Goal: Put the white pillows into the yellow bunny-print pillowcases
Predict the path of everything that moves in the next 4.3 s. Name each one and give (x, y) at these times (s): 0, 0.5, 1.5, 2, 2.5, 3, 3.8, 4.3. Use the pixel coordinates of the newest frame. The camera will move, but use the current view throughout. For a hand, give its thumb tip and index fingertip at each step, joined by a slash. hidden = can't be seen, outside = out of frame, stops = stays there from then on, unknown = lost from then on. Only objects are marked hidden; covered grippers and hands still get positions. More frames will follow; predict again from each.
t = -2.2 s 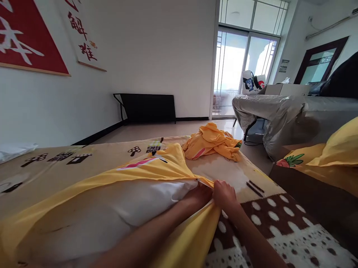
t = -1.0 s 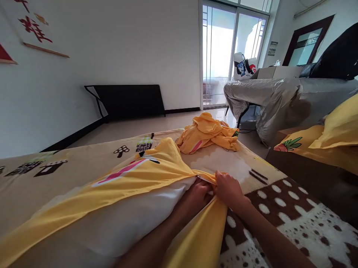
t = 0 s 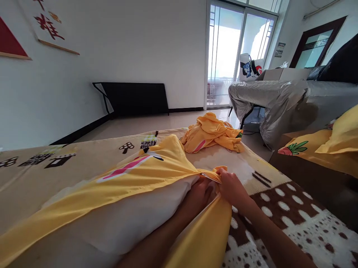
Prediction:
yellow bunny-print pillowcase: (137, 192) (135, 193) (137, 190) (134, 195) (130, 201) (130, 202) (135, 199) (134, 200)
white pillow: (112, 225) (111, 230) (114, 227) (108, 236) (101, 245) (103, 245) (121, 235) (119, 237)
left hand: (210, 187)/(216, 180) (216, 192)/(219, 194) (215, 191)/(218, 196) unknown
right hand: (223, 183)/(216, 179) (219, 182)/(217, 187) (219, 179)/(217, 183) (215, 179)/(214, 181) (215, 179)/(216, 180) (211, 177)/(212, 179) (212, 178)/(210, 178) (218, 176)/(218, 182)

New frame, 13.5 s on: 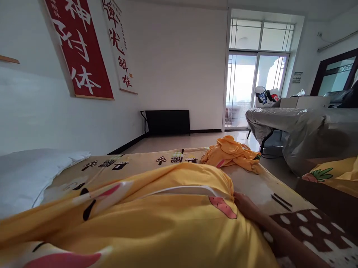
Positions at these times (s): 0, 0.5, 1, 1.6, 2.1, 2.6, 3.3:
yellow bunny-print pillowcase: (151, 220) (160, 223) (155, 209) (162, 202) (162, 205) (165, 208) (164, 205)
white pillow: (173, 192) (163, 201) (148, 212) (154, 213) (155, 218) (159, 214) (162, 218)
right hand: (233, 197)/(228, 200) (228, 202)/(224, 201) (234, 188)/(230, 184) (210, 194)/(206, 196) (220, 185)/(213, 182) (219, 187)/(213, 180) (225, 190)/(218, 183)

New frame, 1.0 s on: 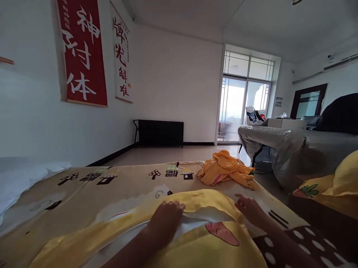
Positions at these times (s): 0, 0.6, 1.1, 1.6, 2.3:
yellow bunny-print pillowcase: (157, 231) (164, 222) (165, 225) (167, 229) (165, 225)
white pillow: (148, 234) (158, 234) (158, 240) (160, 237) (165, 241)
left hand: (174, 218)/(180, 218) (201, 235)/(205, 236) (221, 228)/(222, 226) (228, 235)/(232, 222) (231, 220)/(235, 212)
right hand: (236, 205)/(231, 201) (213, 212)/(208, 214) (222, 202)/(215, 199) (221, 204)/(214, 197) (226, 207)/(219, 199)

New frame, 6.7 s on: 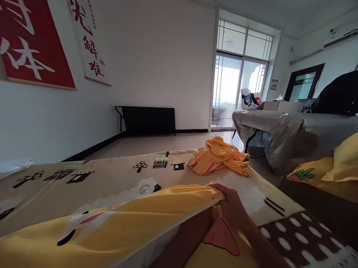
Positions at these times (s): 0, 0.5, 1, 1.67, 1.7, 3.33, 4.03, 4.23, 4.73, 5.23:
yellow bunny-print pillowcase: (140, 227) (142, 234) (146, 235) (145, 236) (145, 237) (142, 231) (141, 230) stops
white pillow: hidden hidden (131, 266) outside outside (144, 259) (149, 254) (150, 253) (150, 253) hidden
right hand: (221, 202)/(206, 191) (221, 204)/(212, 199) (220, 200)/(212, 192) (221, 202)/(210, 190) (221, 202)/(210, 190) (220, 206)/(212, 205) (217, 204)/(210, 203) (216, 204)/(209, 202) (214, 202)/(209, 202) (214, 202)/(207, 199)

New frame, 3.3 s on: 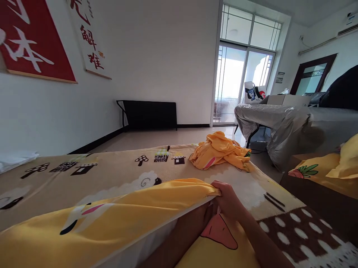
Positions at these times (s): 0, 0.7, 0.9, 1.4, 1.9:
white pillow: (143, 249) (147, 245) (149, 244) (149, 244) hidden
right hand: (218, 200)/(211, 200) (216, 199)/(209, 197) (215, 199)/(207, 196) (213, 197)/(207, 196) (213, 196)/(206, 194)

